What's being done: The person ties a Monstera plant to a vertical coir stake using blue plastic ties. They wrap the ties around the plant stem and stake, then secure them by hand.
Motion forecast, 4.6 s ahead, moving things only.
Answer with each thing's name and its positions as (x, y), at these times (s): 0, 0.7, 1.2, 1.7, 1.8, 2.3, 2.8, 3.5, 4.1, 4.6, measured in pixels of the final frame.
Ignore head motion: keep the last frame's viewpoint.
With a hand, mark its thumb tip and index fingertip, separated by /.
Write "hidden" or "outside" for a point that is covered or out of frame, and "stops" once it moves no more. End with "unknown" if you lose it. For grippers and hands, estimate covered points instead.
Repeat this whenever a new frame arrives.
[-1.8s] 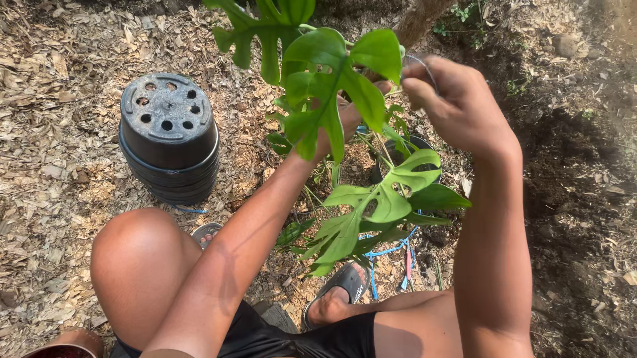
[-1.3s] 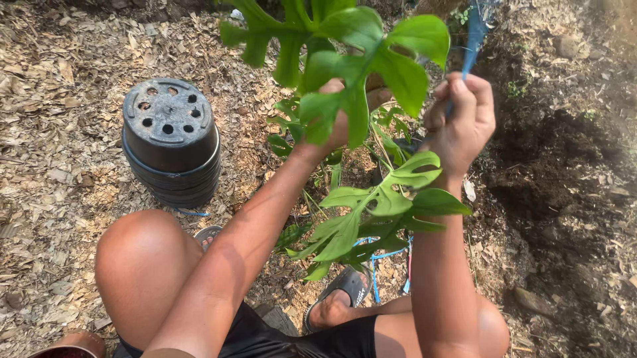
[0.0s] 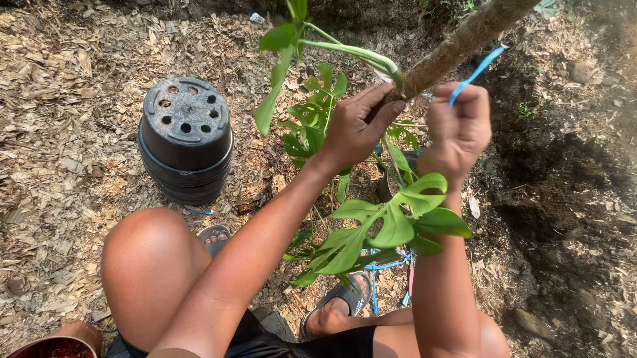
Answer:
blue plastic tie: (463, 86) (407, 95) (416, 102) (404, 92) (403, 93) (398, 114) (420, 110) (411, 108) (419, 105) (411, 96)
Monstera plant: (348, 159) (348, 161) (351, 164) (357, 156) (357, 160) (349, 157) (349, 168) (333, 160) (346, 158) (330, 156)
left hand: (398, 107)/(397, 85) (407, 116)/(410, 96) (414, 120)/(418, 90) (408, 109)/(404, 93) (405, 109)/(402, 92) (393, 115)/(392, 96) (411, 116)/(409, 85) (410, 80)/(409, 99) (422, 123)/(422, 100) (412, 116)/(413, 98)
right hand: (433, 99)/(441, 93) (431, 97)/(422, 90) (425, 98)/(416, 95) (419, 113)/(423, 111) (414, 116)/(416, 105) (405, 116)/(404, 100) (435, 118)/(435, 111) (432, 102)/(431, 95) (428, 97)/(428, 89) (425, 98)/(423, 90)

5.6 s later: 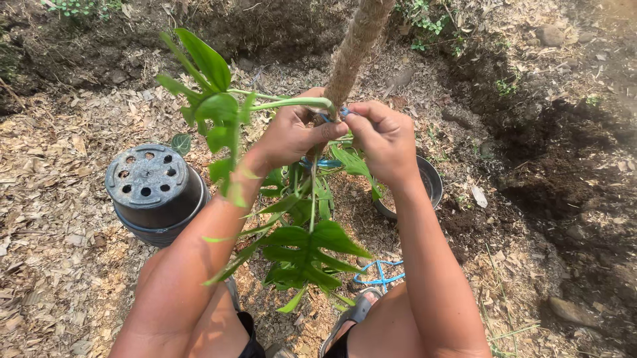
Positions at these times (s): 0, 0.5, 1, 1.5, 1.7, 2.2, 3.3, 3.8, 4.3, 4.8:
blue plastic tie: (339, 113) (334, 119) (335, 117) (323, 126) (319, 127) (322, 123) (334, 115) (334, 117) (328, 112) (331, 123)
left hand: (345, 129)/(347, 100) (315, 102)/(333, 102) (314, 78)/(330, 84) (321, 87)/(325, 98) (319, 92)/(318, 95) (323, 90)/(324, 94) (323, 71)/(329, 78) (323, 73)/(330, 78) (316, 60)/(324, 69) (327, 62)/(338, 71)
right hand: (353, 116)/(348, 113) (360, 103)/(352, 98) (360, 99)/(353, 101) (348, 106)/(338, 101) (344, 107)/(333, 102) (342, 102)/(332, 99) (353, 101)/(346, 98) (358, 99)/(352, 98) (351, 107)/(344, 109) (346, 124)/(342, 126)

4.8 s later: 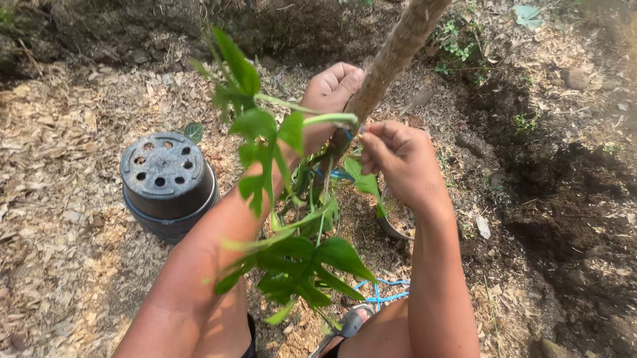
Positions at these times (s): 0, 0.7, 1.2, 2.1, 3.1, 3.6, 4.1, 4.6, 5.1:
left hand: (356, 73)/(365, 82) (366, 80)/(372, 86) (359, 93)/(362, 105) (352, 93)/(360, 95) (356, 113)/(360, 111) (358, 114)/(356, 109) (355, 108)/(354, 102) (354, 112)/(361, 104) (350, 104)/(355, 107)
right hand: (368, 136)/(362, 138) (381, 103)/(372, 99) (380, 108)/(376, 108) (387, 114)/(383, 120) (375, 114)/(380, 110) (375, 111)/(380, 107) (367, 117)/(365, 109) (367, 119)/(362, 123) (368, 109)/(358, 107)

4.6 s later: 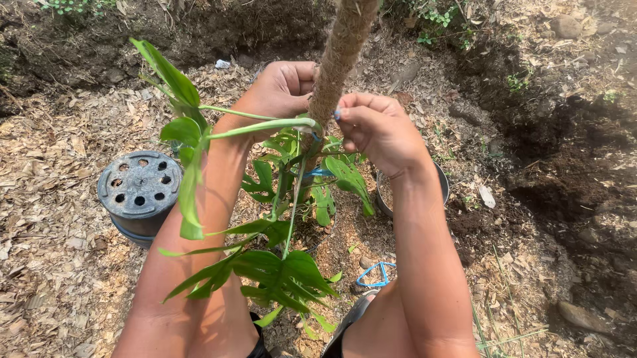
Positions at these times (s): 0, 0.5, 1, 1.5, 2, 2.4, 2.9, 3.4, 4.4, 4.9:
blue plastic tie: (318, 133) (317, 133) (320, 125) (314, 110) (327, 129) (327, 129) hidden hidden hidden hidden
blue plastic tie: (384, 274) (384, 274) (384, 274) (384, 274) (384, 274) (384, 274) (384, 274) (400, 300) (359, 275) (362, 272)
left hand: (329, 103)/(335, 93) (325, 95)/(332, 97) (324, 82)/(320, 84) (306, 62)/(304, 74) (253, 74)/(263, 77) (235, 166)/(230, 163) (273, 230)/(264, 223) (303, 319)/(297, 313) (349, 276)/(348, 275) (353, 279)/(353, 279)
right hand: (343, 109)/(338, 113) (345, 97)/(334, 96) (344, 94)/(336, 94) (332, 115)/(327, 116) (357, 106)/(343, 97) (422, 101)/(421, 92) (413, 193)/(413, 187) (383, 313)/(390, 313) (359, 282)/(357, 278) (362, 273)/(359, 275)

